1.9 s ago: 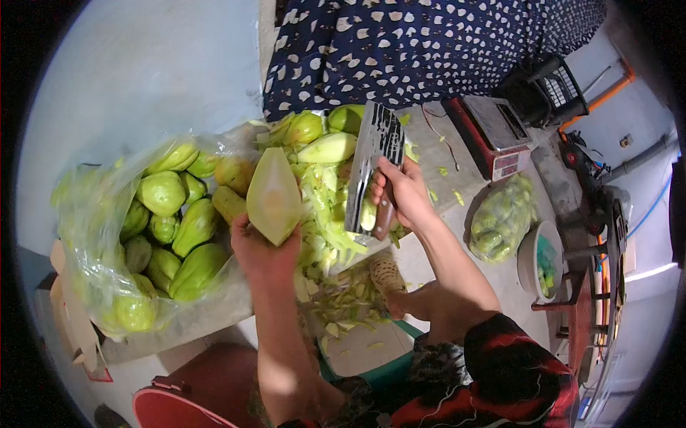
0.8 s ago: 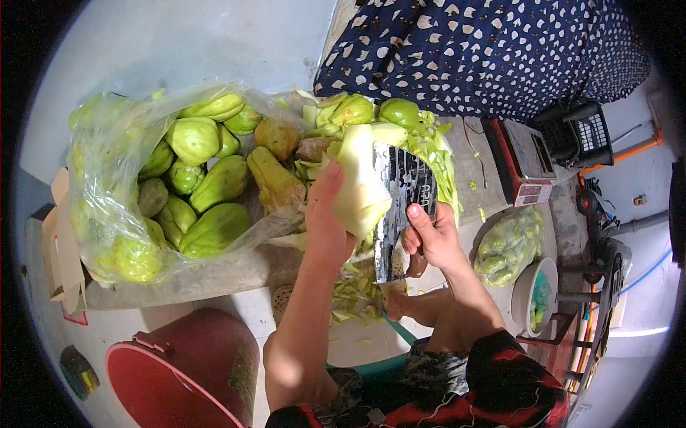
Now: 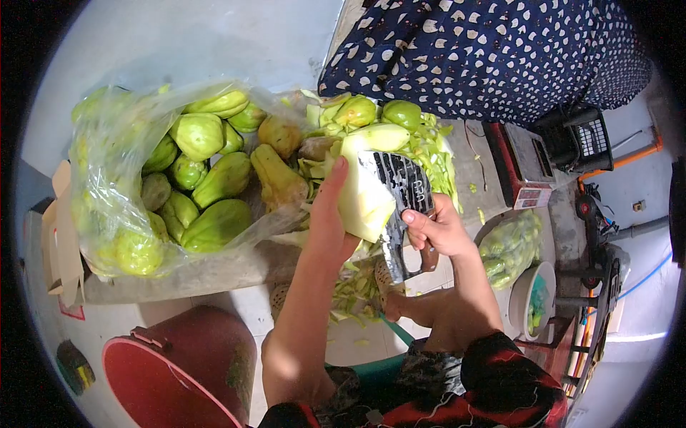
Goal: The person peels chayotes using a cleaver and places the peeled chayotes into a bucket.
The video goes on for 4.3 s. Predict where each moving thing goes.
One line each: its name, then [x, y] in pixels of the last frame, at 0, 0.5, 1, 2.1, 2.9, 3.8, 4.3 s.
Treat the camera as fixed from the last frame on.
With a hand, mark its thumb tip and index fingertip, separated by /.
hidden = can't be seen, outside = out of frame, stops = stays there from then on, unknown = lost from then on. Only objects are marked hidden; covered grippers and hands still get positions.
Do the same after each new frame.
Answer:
black patterned cleaver: [403, 201] [429, 199] [348, 235] [346, 207] [399, 180] [446, 149] [469, 160]
peeled chayote half: [364, 190] [359, 191] [307, 181] [329, 181] [336, 176] [299, 181] [141, 374]
left hand: [338, 159]/[364, 161] [324, 151]/[368, 160] [261, 186]/[295, 151] [296, 171]/[323, 150] [297, 153]/[335, 143] [272, 155]/[301, 154] [123, 379]/[120, 352]
right hand: [403, 210]/[414, 224] [434, 210]/[438, 215] [376, 269]/[375, 254] [368, 247]/[373, 238] [403, 204]/[403, 200] [444, 158]/[444, 164] [468, 170]/[468, 180]

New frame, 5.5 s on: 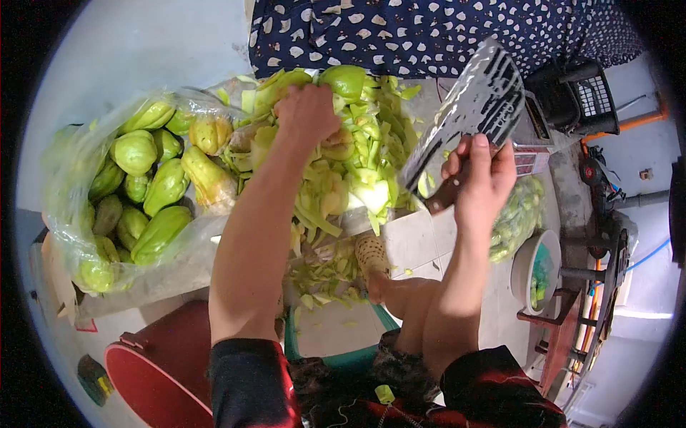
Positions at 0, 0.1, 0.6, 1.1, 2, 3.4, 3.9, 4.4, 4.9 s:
black patterned cleaver: [472, 118] [427, 132] [373, 164] [303, 226] [304, 216] [296, 221] [295, 215] [301, 209] [258, 249]
peeled chayote half: hidden hidden [255, 173] [244, 208] [251, 204] [254, 215] [262, 211] [254, 211] [214, 202]
left hand: [324, 115]/[320, 97] [322, 112]/[320, 92] [221, 166]/[255, 152] [205, 188]/[235, 171] [215, 178]/[247, 167] [219, 190]/[252, 186] [225, 187]/[257, 184] [213, 183]/[250, 177] [178, 208]/[205, 177]
right hand: [469, 133]/[460, 135] [436, 142]/[439, 143] [389, 172]/[392, 182] [312, 229]/[317, 228] [309, 220]/[321, 230] [297, 230]/[309, 238] [294, 227]/[303, 238] [306, 218]/[314, 219] [277, 269]/[270, 258]

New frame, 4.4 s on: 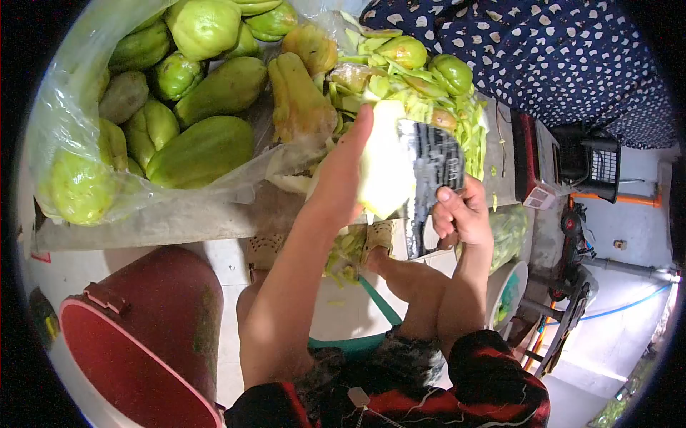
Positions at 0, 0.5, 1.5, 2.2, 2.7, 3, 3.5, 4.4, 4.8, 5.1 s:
black patterned cleaver: [433, 177] [368, 206] [363, 176] [475, 133] [444, 147] [389, 184] [422, 143] [510, 143] [501, 153] [500, 152]
peeled chayote half: [386, 160] [338, 129] [355, 141] [347, 129] [345, 127] [340, 120] [348, 125] [97, 353] hidden hidden
left hand: [359, 106]/[395, 121] [282, 115]/[336, 94] [308, 134]/[354, 111] [294, 103]/[358, 93] [296, 96]/[358, 89] [307, 92]/[339, 88] [304, 92]/[334, 91] [77, 368]/[79, 320] [154, 358]/[158, 344] [199, 229]/[171, 178]
right hand: [441, 188]/[442, 191] [384, 235]/[391, 221] [379, 221]/[388, 209] [462, 158]/[463, 157] [439, 176]/[440, 183] [398, 211]/[412, 194] [423, 179]/[434, 179] [519, 148]/[517, 153] [521, 158]/[515, 161] [522, 160]/[514, 165]

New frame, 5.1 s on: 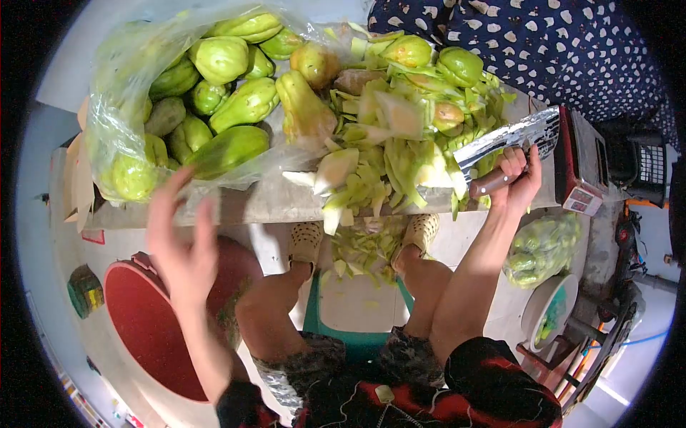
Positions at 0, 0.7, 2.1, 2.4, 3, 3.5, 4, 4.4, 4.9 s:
black patterned cleaver: [510, 142] [515, 143] [509, 139] [509, 139] [505, 137] [505, 138] [506, 139] [509, 140] [498, 123]
long yellowed chayote: [304, 110] [311, 134] [436, 60] [399, 57] stops
round yellow-brown chayote: [315, 64] [315, 64] [315, 64] [315, 64] [316, 65] [348, 56] [453, 77] [442, 76] [442, 76]
green chayote: [245, 105] [245, 105] [245, 105] [245, 105] [245, 105] [245, 105] [248, 105] [250, 104] [276, 86]
left hand: [200, 202]/[184, 170] [308, 143]/[306, 103] [425, 73]/[417, 66] [282, 69]/[264, 58] [333, 60]/[296, 45] [327, 39]/[367, 50] [456, 89]/[450, 56] [270, 110]/[267, 74] [287, 92]/[278, 53]
right hand: [536, 149]/[527, 156] [542, 153]/[533, 156] [534, 146]/[525, 145] [535, 148]/[527, 150] [529, 143]/[521, 144] [530, 143]/[523, 146] [530, 143]/[523, 147] [535, 146]/[528, 151] [519, 134]/[514, 133]

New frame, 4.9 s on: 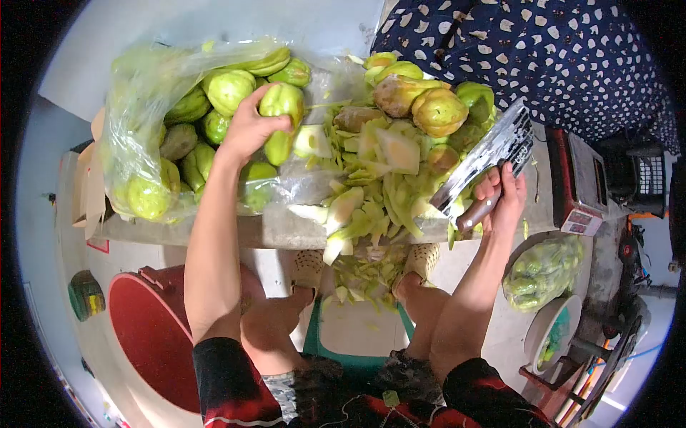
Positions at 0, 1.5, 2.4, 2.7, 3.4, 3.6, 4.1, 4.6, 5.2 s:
black patterned cleaver: [489, 155] [399, 168] [341, 217] [311, 216] [377, 144] [409, 147] [371, 163] [319, 205] [360, 196]
green chayote: [281, 120] [259, 156] [265, 151] [263, 150] [267, 159] [264, 160] [223, 159] [262, 156] [269, 154]
left hand: [291, 128]/[283, 89] [319, 161]/[322, 133] [260, 138]/[318, 129] [261, 137]/[315, 127] [272, 135]/[320, 136] [272, 137]/[321, 135] [281, 150]/[293, 114] [328, 163]/[306, 126] [338, 184]/[311, 130]
right hand: [509, 165]/[505, 164] [393, 190]/[401, 190] [347, 246]/[357, 227] [339, 236]/[330, 225] [390, 178]/[391, 168] [409, 170]/[415, 165] [393, 209]/[390, 192] [359, 226]/[350, 219] [394, 225]/[393, 222]

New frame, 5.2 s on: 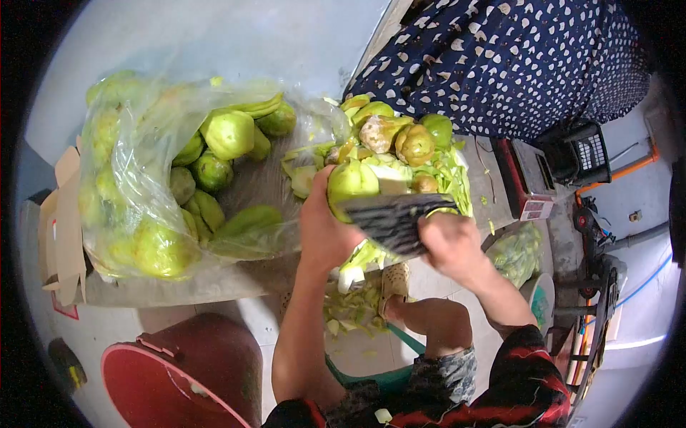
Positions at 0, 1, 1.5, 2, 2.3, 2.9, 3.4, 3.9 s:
black patterned cleaver: [393, 220] [376, 229] [365, 233] [361, 231] [415, 141] [392, 180] [417, 191] [409, 174]
green chayote: [353, 189] [355, 179] [348, 184] [345, 185] [343, 188] [366, 201] [362, 212] [375, 206]
left hand: [376, 213]/[343, 169] [370, 199]/[339, 160] [355, 194]/[334, 159] [355, 190]/[323, 164] [360, 212]/[322, 170] [378, 229]/[354, 173] [372, 211]/[352, 185] [380, 231]/[368, 173]
right hand: [423, 237]/[427, 234] [417, 240]/[421, 238] [407, 243]/[407, 240] [400, 243]/[401, 240] [440, 167]/[443, 159] [432, 208]/[435, 196] [440, 215]/[445, 207] [438, 205]/[442, 194]

